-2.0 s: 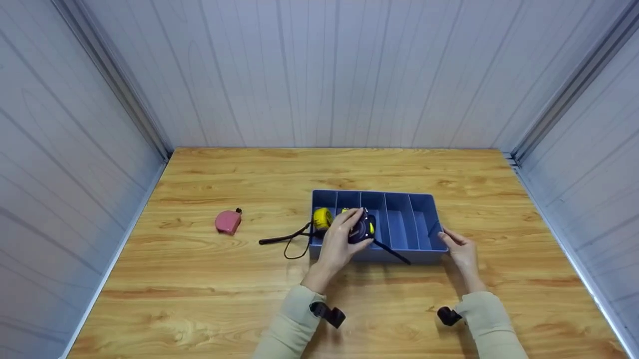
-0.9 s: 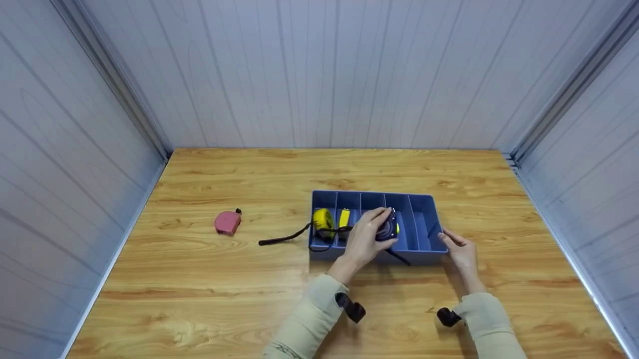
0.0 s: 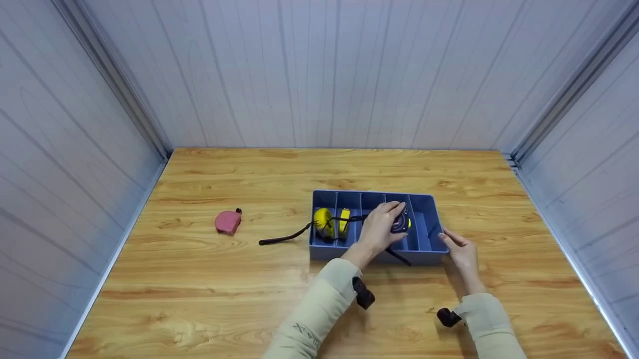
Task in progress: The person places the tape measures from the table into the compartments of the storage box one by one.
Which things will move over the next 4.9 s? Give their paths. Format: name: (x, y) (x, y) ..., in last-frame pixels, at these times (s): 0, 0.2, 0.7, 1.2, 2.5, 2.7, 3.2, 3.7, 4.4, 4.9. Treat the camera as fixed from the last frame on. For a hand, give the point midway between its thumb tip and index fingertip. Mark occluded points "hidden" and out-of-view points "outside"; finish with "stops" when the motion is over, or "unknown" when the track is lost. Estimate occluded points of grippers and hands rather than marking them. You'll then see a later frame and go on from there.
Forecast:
dark blue and black tape measure: (399, 220) (401, 220) (404, 220) (404, 221) (405, 231) (405, 233) stops
left hand: (403, 216) (405, 216) (407, 217) (407, 216) (406, 234) (404, 237) (408, 227) (406, 221) (396, 217) (378, 215)

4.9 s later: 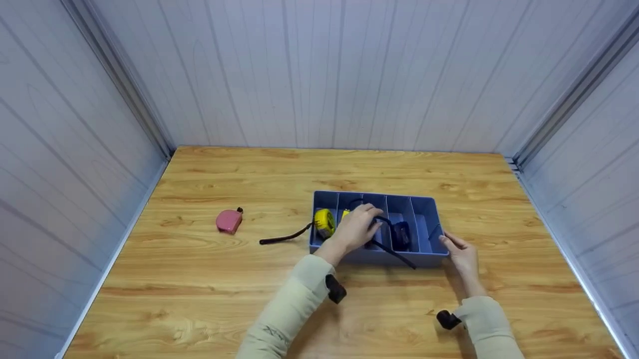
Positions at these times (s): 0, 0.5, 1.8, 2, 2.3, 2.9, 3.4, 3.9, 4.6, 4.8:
left hand: (380, 217) (360, 212) (299, 202) (292, 204) (282, 204) (263, 207) (252, 208) (243, 209) (234, 212) (233, 213)

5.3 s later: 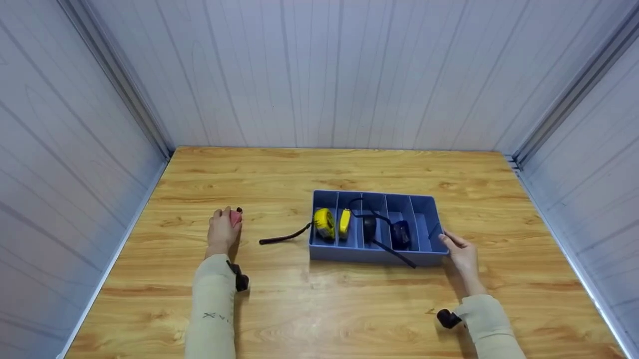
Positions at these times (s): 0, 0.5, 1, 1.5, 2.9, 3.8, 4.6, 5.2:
pink tape measure: (232, 218) (233, 218) (237, 215) (244, 213) (276, 212) (300, 217) (321, 220) (338, 222)
left hand: (231, 213) (232, 213) (236, 210) (244, 208) (277, 207) (302, 211) (324, 213) (341, 215)

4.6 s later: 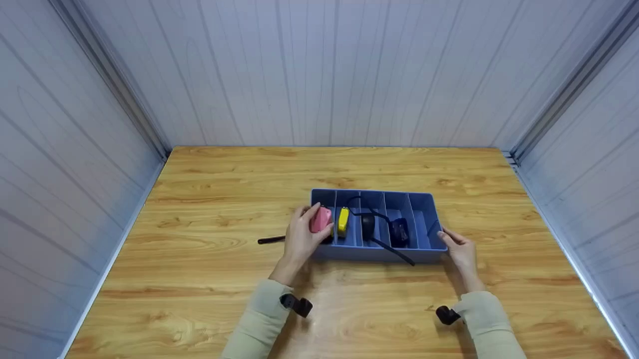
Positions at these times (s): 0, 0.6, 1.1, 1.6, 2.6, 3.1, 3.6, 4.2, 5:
pink tape measure: (319, 219) (337, 221) (352, 220) (366, 219) (400, 219) (416, 222) (427, 226) stops
left hand: (323, 212) (339, 213) (355, 212) (370, 213) (404, 213) (418, 217) (429, 220) (435, 223) (427, 223)

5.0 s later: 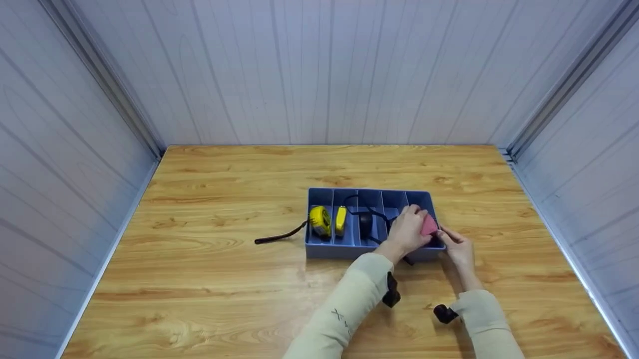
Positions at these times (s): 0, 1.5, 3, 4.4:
pink tape measure: (427, 225) hidden (423, 238) (423, 238)
left hand: (425, 221) (421, 231) (413, 226) (332, 206)

